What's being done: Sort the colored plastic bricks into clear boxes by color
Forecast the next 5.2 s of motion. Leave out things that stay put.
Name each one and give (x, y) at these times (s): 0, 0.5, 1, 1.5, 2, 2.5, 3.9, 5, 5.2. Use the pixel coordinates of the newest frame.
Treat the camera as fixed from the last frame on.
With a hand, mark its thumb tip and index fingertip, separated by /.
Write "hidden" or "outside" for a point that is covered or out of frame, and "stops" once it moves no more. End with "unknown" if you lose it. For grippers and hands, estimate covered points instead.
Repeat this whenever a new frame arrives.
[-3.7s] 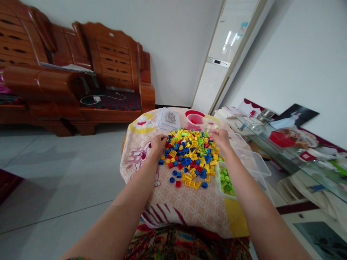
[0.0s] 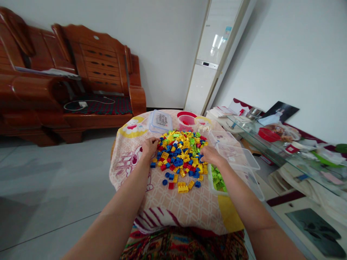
small blue brick: (201, 154) (214, 141) hidden hidden hidden hidden hidden hidden hidden
small blue brick: hidden hidden hidden (180, 147) (211, 139) (225, 140) stops
right hand: (203, 160)/(203, 159) (213, 142)/(214, 140) (191, 146)/(190, 146) (181, 151)/(181, 152) (210, 139)/(209, 137) (190, 151)/(188, 153) (215, 136)/(212, 134) (206, 146)/(206, 143) (220, 137)/(221, 133)

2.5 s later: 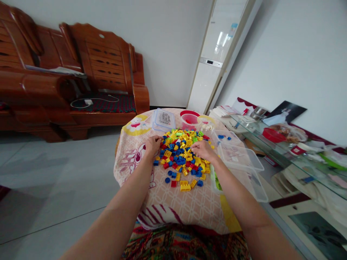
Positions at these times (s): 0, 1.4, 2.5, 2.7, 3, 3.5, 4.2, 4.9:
right hand: (193, 150)/(191, 151) (219, 135)/(216, 134) (209, 145)/(209, 142) (224, 136)/(225, 132) (206, 155)/(204, 155) (197, 176)/(198, 175) (224, 134)/(225, 131) (192, 175)/(192, 172)

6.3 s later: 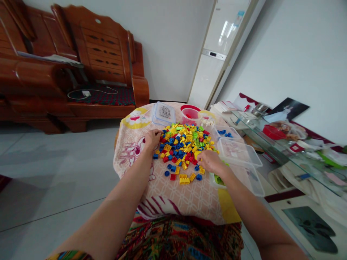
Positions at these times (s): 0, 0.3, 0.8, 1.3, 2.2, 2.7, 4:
small blue brick: hidden hidden (199, 159) (226, 132) hidden hidden hidden
right hand: (200, 162)/(199, 164) (199, 163)/(199, 162) (203, 161)/(202, 162) (223, 132)/(222, 129) (198, 175)/(196, 177) (204, 172)/(204, 175) (185, 160)/(182, 157)

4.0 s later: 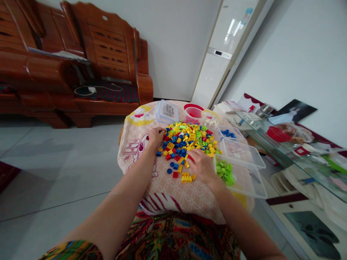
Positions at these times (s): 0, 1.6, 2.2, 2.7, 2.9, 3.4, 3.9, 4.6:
right hand: (188, 159)/(184, 155) (185, 160)/(183, 156) (188, 159)/(189, 156) (229, 128)/(230, 125) (206, 138)/(204, 136) (184, 144)/(180, 142) (185, 147)/(184, 146) (224, 130)/(223, 127)

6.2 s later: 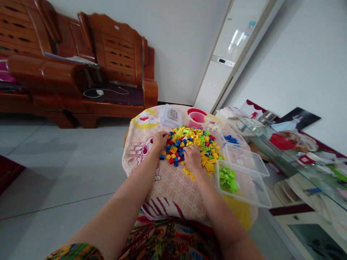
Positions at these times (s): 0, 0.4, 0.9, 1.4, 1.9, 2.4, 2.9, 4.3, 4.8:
small blue brick: (184, 150) (221, 138) hidden hidden hidden hidden hidden hidden hidden
left hand: (166, 136)/(170, 135) (167, 136)/(170, 135) (166, 136)/(169, 135) (166, 136)/(169, 135) (165, 137)/(167, 134) (170, 139)/(171, 139) (173, 146)/(174, 146) (224, 148)/(227, 147) (216, 157)/(215, 153)
right hand: (185, 152)/(182, 151) (222, 139)/(218, 137) (225, 164)/(223, 160) (226, 167)/(223, 161) (226, 167)/(223, 161) (226, 168)/(223, 162) (226, 167)/(223, 161) (233, 162)/(230, 166) (233, 162)/(230, 167)

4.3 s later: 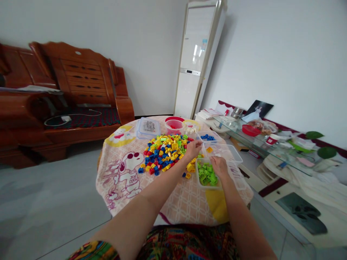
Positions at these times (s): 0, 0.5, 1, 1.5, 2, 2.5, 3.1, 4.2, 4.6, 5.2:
small yellow brick: hidden hidden hidden (193, 153) (192, 151) (192, 152) (195, 152) (192, 151) (210, 148) (212, 150)
left hand: (201, 147)/(203, 145) (196, 157)/(196, 154) (194, 154)/(197, 153) (194, 155)/(196, 154) (194, 153)/(195, 151) (193, 153)/(196, 152) (198, 155)/(196, 151) (194, 153)/(195, 148) (207, 151)/(208, 143) (173, 148)/(175, 146)
right hand: (211, 158)/(211, 163) (212, 158)/(211, 163) (211, 158)/(211, 163) (212, 158)/(211, 163) (211, 158)/(211, 163) (211, 158)/(210, 163) (197, 158)/(195, 151) (216, 161)/(214, 162) stops

